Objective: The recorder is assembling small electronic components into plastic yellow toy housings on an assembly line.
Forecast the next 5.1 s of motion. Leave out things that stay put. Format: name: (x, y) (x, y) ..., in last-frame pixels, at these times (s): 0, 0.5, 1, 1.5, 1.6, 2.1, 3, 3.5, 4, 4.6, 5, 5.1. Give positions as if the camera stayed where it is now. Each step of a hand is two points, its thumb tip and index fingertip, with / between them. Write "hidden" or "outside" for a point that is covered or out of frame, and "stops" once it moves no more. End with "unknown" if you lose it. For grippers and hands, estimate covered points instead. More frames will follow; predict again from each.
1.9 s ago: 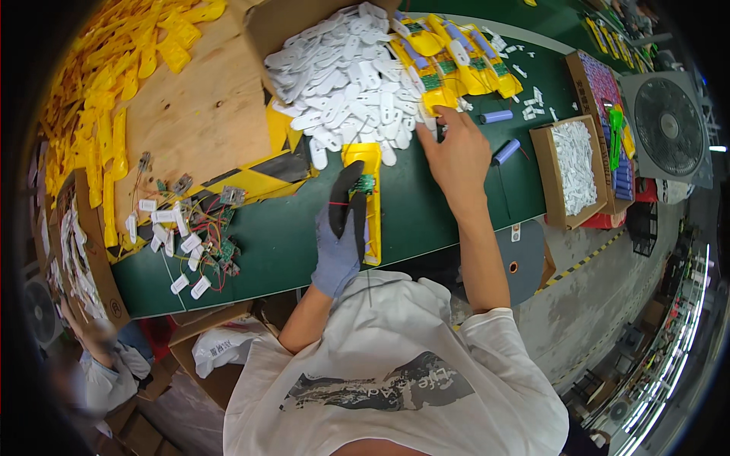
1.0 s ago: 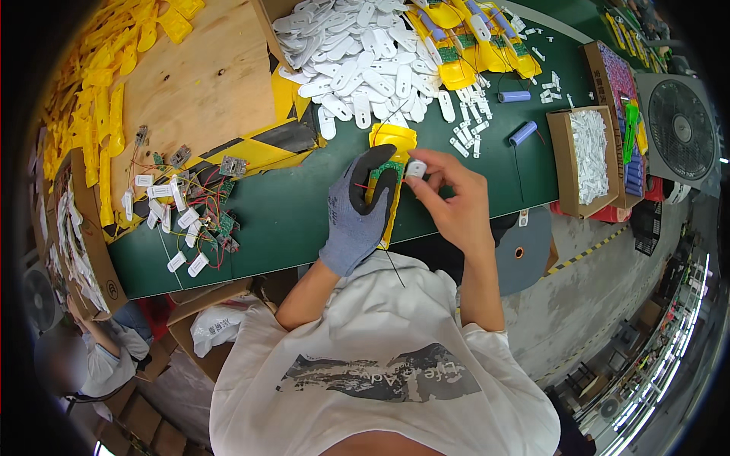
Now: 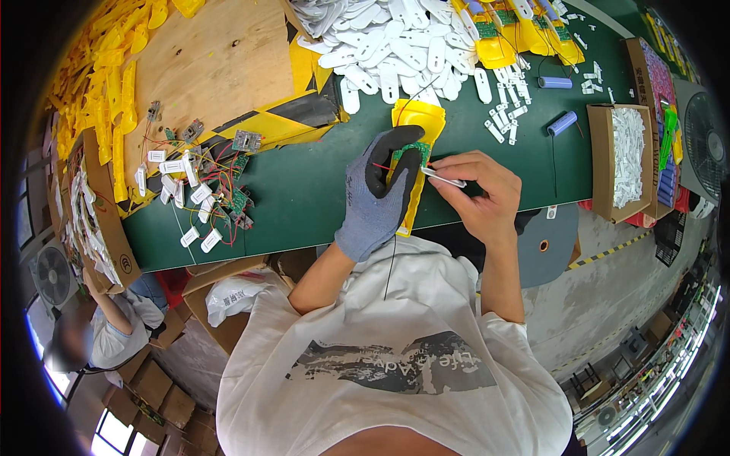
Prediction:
yellow plastic housing with circuit board and battery: (413, 165) (420, 166) (421, 169) (421, 167) (416, 166) (420, 166) (426, 162) (423, 162) (426, 164) (442, 157) (468, 118) (467, 115)
small white plastic switch cover: (443, 177) (442, 172) (443, 172) (443, 172) (445, 172) (443, 186) (442, 161) (438, 160) (438, 160) hidden hidden hidden
left hand: (412, 156)/(414, 134) (418, 165)/(421, 143) (419, 167)/(422, 145) (417, 170)/(421, 150) (410, 165)/(416, 145) (415, 157)/(420, 135) (419, 164)/(425, 137) (420, 166)/(423, 143) (422, 167)/(426, 143) (416, 137)/(408, 106) (453, 142)/(416, 76) (455, 150)/(412, 86)
right hand: (437, 180)/(441, 169) (440, 173)/(442, 164) (441, 174)/(441, 164) (439, 177)/(442, 168) (438, 178)/(440, 165) (435, 189)/(436, 180) (433, 181)/(442, 149) (434, 180)/(442, 152) (434, 178)/(443, 149) (438, 175)/(445, 133) (441, 191)/(474, 146) (452, 180)/(483, 145)

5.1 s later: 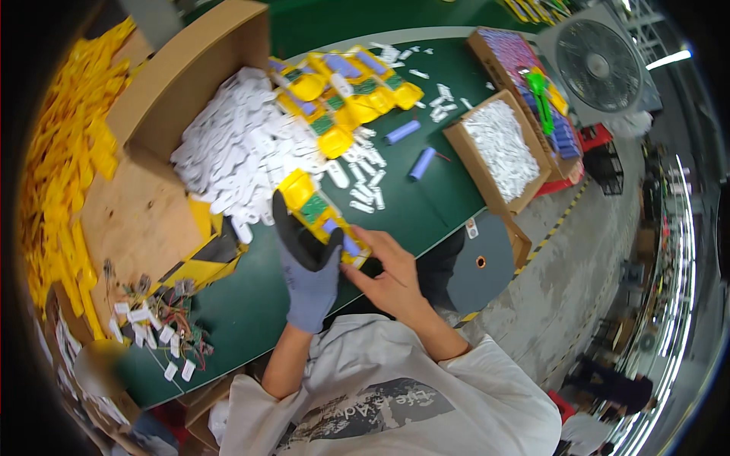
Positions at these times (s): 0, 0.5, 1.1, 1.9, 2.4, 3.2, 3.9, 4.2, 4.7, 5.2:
yellow plastic housing with circuit board and battery: (323, 218) (353, 0) outside outside stops
left hand: (338, 241)/(286, 204) (328, 309)/(305, 268) (303, 322)/(285, 298) (299, 306)/(287, 286) (291, 313)/(276, 288) (307, 303)/(293, 277) (283, 289)/(264, 266) (294, 296)/(275, 267) (302, 326)/(284, 293) (314, 318)/(293, 283)
right hand: (346, 267)/(356, 227) (371, 37)/(392, 21) (331, 9)/(344, 4) (464, 90)/(466, 70) (427, 238)/(421, 226) (416, 226)/(410, 217) (412, 214)/(410, 201) (423, 222)/(418, 205) (422, 244)/(410, 224) (358, 126)/(370, 106)

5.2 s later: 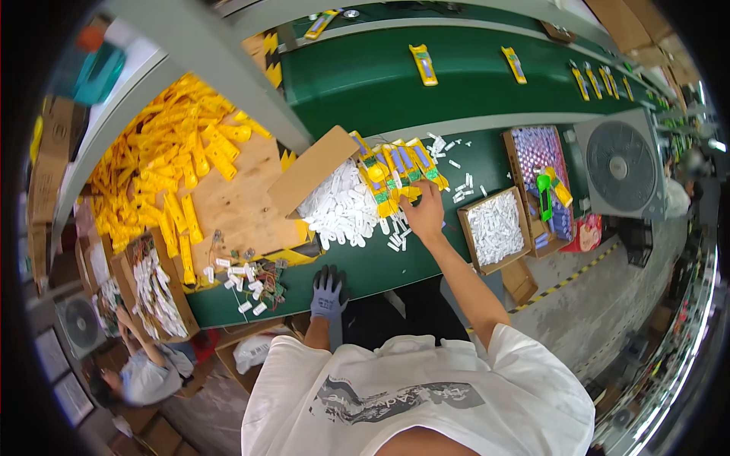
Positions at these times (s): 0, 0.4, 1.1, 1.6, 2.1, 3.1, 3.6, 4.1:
black smartphone: hidden hidden hidden hidden (40, 196) (65, 137) (87, 103) (77, 115)
left hand: (347, 295)/(341, 270) (356, 293)/(351, 272) (357, 260)/(347, 243) (360, 250)/(342, 231) (362, 299)/(346, 295) (85, 94)/(61, 117) (108, 87)/(75, 109) (317, 275)/(299, 269)
right hand: (405, 197)/(416, 184) (413, 236)/(415, 223) (420, 268)/(410, 262) (443, 283)/(434, 279) unknown

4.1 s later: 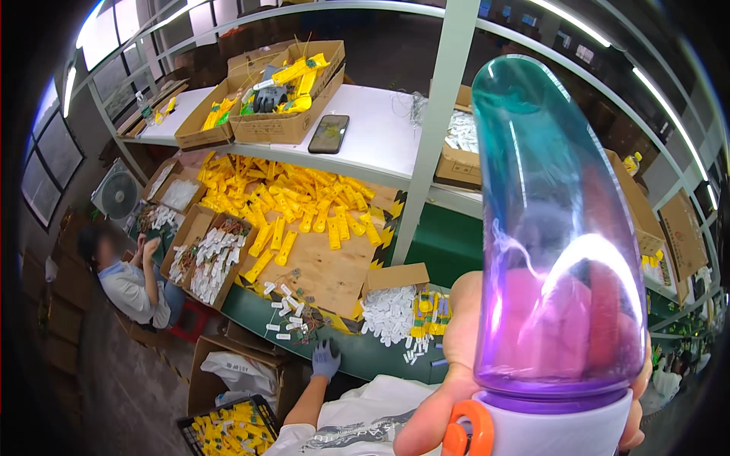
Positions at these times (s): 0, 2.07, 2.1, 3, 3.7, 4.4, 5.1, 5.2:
purple and teal water bottle: (557, 268) (328, 345) (327, 342) (331, 300) (393, 89) (384, 87) stops
left hand: (338, 350)/(329, 337) (315, 365)/(324, 325) (318, 367)/(324, 321) (323, 332)/(320, 294) (314, 350)/(314, 339) (303, 359)/(303, 358) (334, 364)/(350, 354) (338, 369)/(356, 361)
right hand: (558, 447)/(632, 359) (306, 338)/(340, 327) (309, 333)/(343, 323) (312, 320)/(354, 290) (366, 99)/(405, 88) (322, 318)/(326, 313) (347, 421)/(363, 419) (344, 426)/(359, 422)

